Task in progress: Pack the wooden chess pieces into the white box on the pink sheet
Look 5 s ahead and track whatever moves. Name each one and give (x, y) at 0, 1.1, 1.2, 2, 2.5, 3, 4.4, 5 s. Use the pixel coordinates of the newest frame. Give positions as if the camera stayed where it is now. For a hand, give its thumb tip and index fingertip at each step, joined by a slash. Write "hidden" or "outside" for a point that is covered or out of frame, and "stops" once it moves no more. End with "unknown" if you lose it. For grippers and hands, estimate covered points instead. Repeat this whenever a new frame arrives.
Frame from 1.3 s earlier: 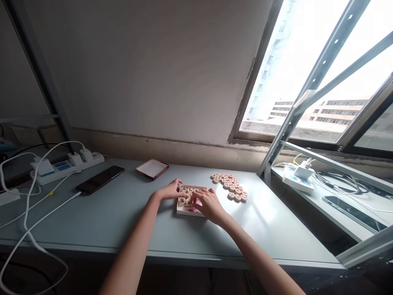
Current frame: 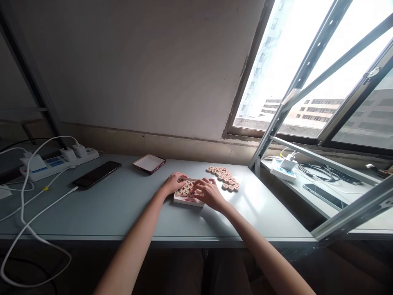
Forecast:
round wooden chess piece: hidden (205, 188) (200, 192) (199, 196) stops
left hand: (186, 183)/(188, 179) (195, 193)/(193, 180) (195, 193)/(193, 180) (189, 197)/(192, 179) (184, 196)/(187, 179) (184, 195)/(188, 179) (189, 190)/(187, 173) (186, 196)/(190, 178)
right hand: (192, 195)/(193, 193) (205, 189)/(205, 186) (200, 194)/(202, 192) (203, 192)/(201, 194) (214, 179)/(211, 175) (213, 179)/(210, 176) (210, 178)/(207, 173) (197, 195)/(194, 187)

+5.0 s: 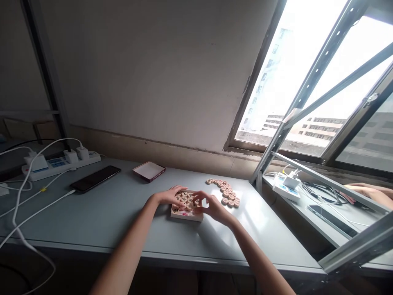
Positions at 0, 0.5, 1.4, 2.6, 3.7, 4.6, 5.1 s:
round wooden chess piece: (197, 202) (188, 213) (183, 214) hidden hidden hidden hidden
round wooden chess piece: hidden hidden (208, 202) (190, 215) stops
left hand: (184, 210)/(189, 190) (185, 205)/(189, 191) (188, 205)/(189, 188) (192, 208)/(191, 191) (191, 207)/(191, 192) (181, 189)/(179, 188) (182, 191)/(180, 193)
right hand: (196, 210)/(193, 201) (188, 215)/(187, 216) (210, 200)/(210, 202) (207, 186)/(206, 185) (201, 216)/(198, 216) (222, 200)/(219, 193) (201, 203)/(199, 200)

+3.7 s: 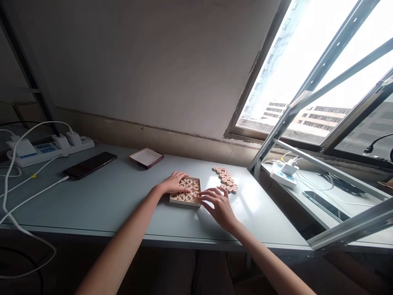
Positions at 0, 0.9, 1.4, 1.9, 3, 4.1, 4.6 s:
round wooden chess piece: hidden hidden hidden hidden hidden (200, 174) (190, 182)
left hand: (190, 192)/(190, 178) (180, 174)/(178, 174) (181, 176)/(178, 178) (184, 178)/(180, 179) (184, 176)/(181, 179) stops
right hand: (200, 200)/(197, 200) (220, 185)/(218, 179) (200, 188)/(198, 185) (209, 171)/(209, 164) (188, 180)/(186, 176) (201, 177)/(201, 175) (206, 173)/(206, 167)

